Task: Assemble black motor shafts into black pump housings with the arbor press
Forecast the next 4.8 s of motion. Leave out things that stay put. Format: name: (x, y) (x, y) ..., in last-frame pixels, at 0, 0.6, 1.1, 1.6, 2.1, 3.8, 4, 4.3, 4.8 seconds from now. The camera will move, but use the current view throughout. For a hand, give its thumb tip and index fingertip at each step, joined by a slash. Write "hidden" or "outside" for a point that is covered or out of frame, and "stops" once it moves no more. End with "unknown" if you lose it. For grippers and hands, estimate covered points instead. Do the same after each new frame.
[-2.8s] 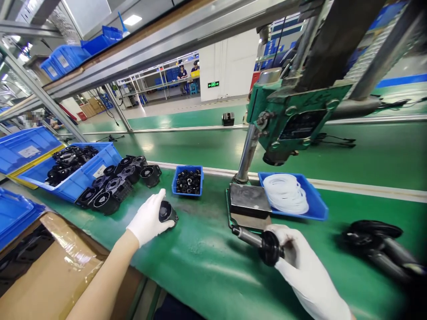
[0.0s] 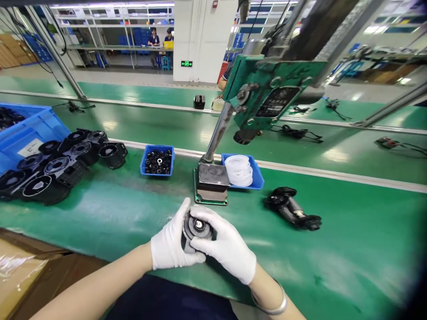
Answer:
black pump housing: (196, 233) (197, 234) (196, 234) (197, 234) (199, 236) hidden (212, 228) (206, 233) (209, 231)
motor shaft with black impeller: (199, 226) (198, 225) (198, 225) (198, 225) (199, 228) hidden (214, 217) (208, 222) (211, 224)
left hand: (202, 261)/(185, 196) (198, 247)/(184, 197) (197, 249)/(184, 198) (196, 248)/(183, 198) (198, 251)/(184, 199) (169, 223)/(170, 198) (171, 222)/(174, 201) (178, 234)/(174, 202) (215, 248)/(196, 196)
right hand: (193, 240)/(190, 215) (193, 245)/(188, 210) (190, 236)/(195, 206) (195, 249)/(186, 209) (231, 244)/(222, 223) unknown

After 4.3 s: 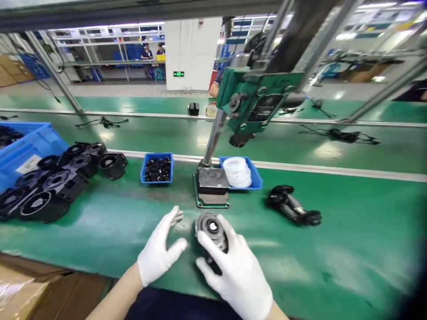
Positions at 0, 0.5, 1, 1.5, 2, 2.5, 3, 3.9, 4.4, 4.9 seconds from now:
black pump housing: (211, 238) (215, 236) (214, 234) (218, 236) (226, 234) (225, 231) (222, 238) (230, 233) (218, 248) (222, 239)
motor shaft with black impeller: (212, 228) (215, 229) (215, 228) (219, 228) (226, 226) (227, 225) (225, 227) (241, 228) (220, 241) (223, 235)
left hand: (183, 242)/(177, 209) (221, 254)/(198, 201) (223, 253)/(199, 203) (211, 239)/(212, 218) (230, 246)/(213, 206) (227, 251)/(208, 203) (225, 269)/(209, 212) (163, 224)/(170, 198) (209, 266)/(195, 205) (229, 262)/(207, 204)
right hand: (209, 259)/(200, 236) (273, 230)/(249, 231) (238, 229)/(231, 210) (233, 239)/(222, 218) (243, 232)/(235, 207) (245, 227)/(233, 211) (211, 265)/(207, 231) (224, 251)/(216, 231) (234, 250)/(242, 215) (246, 235)/(239, 214)

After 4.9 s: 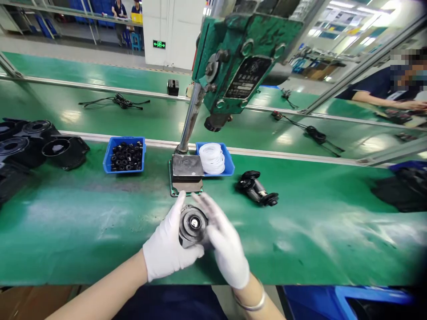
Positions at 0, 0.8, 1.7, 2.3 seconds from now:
motor shaft with black impeller: (194, 223) (192, 220) (189, 215) (191, 217)
white sealing ring: hidden hidden (232, 135) (192, 213)
left hand: (198, 248)/(180, 192) (191, 243)/(179, 190) (189, 240)/(178, 188) (180, 217)/(184, 215)
right hand: (215, 223)/(210, 202) (236, 173)/(231, 168) (235, 138)/(232, 142) (203, 212)/(199, 211)

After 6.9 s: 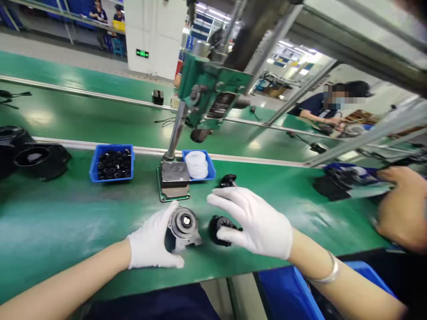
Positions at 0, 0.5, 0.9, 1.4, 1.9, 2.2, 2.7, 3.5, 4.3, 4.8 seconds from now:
black pump housing: (183, 229) (175, 238) (176, 233) (178, 226) (179, 227) (180, 227) (180, 228) (171, 230) (176, 231) (179, 175)
black pump cover with spout: (222, 230) (222, 228) (223, 227) (223, 225) (223, 225) (210, 233) (218, 221) (180, 218) (185, 219) (181, 161)
press lever with red knob: (272, 49) (272, 49) (272, 49) (272, 49) (272, 49) (272, 49) hidden hidden hidden outside
left hand: (179, 259)/(176, 201) (179, 255)/(179, 242) unknown
right hand: (213, 237)/(203, 203) (145, 215)/(143, 202) (140, 233)/(131, 226) (217, 222)/(198, 215) (232, 222)/(224, 219) (206, 226)/(209, 225) (214, 216)/(209, 206) (176, 221)/(173, 203) (174, 222)/(178, 185) unknown

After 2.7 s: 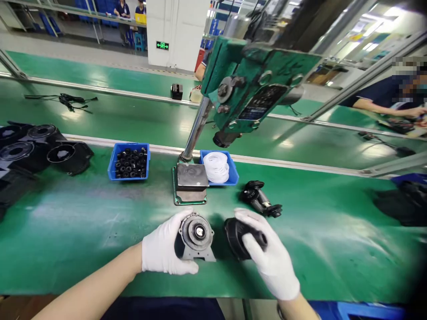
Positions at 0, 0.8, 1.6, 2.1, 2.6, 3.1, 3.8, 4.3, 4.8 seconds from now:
black pump housing: (196, 238) (178, 235) (190, 243) (205, 187) (211, 174) (207, 174) (199, 217) (192, 252) (189, 244)
black pump cover with spout: (243, 238) (197, 230) (203, 232) (202, 167) (207, 159) (202, 158) (192, 196) (186, 222) (185, 222)
left hand: (192, 269)/(190, 209) (196, 262)/(201, 209) (194, 257)/(202, 219) (205, 191)/(202, 152) (210, 181)/(205, 145) (207, 180)/(200, 145) unknown
right hand: (237, 232)/(231, 219) (193, 233)/(190, 212) (190, 233)/(197, 193) unknown

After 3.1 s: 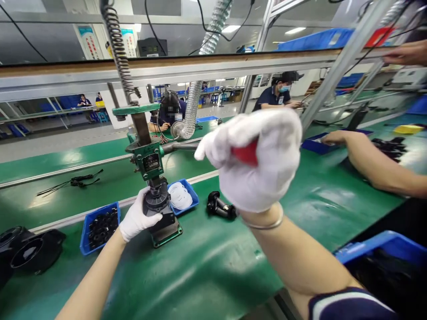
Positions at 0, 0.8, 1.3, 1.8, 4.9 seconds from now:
black pump housing: (157, 208) (157, 245) (156, 279) (155, 273) (309, 160)
black pump cover with spout: (157, 196) (160, 231) (161, 259) (162, 259) hidden
press lever with red knob: (220, 150) (156, 90) stops
right hand: (271, 140)/(244, 161) (198, 210)/(196, 185) (177, 268)/(168, 245) (172, 267)/(163, 241) (233, 204)/(236, 199)

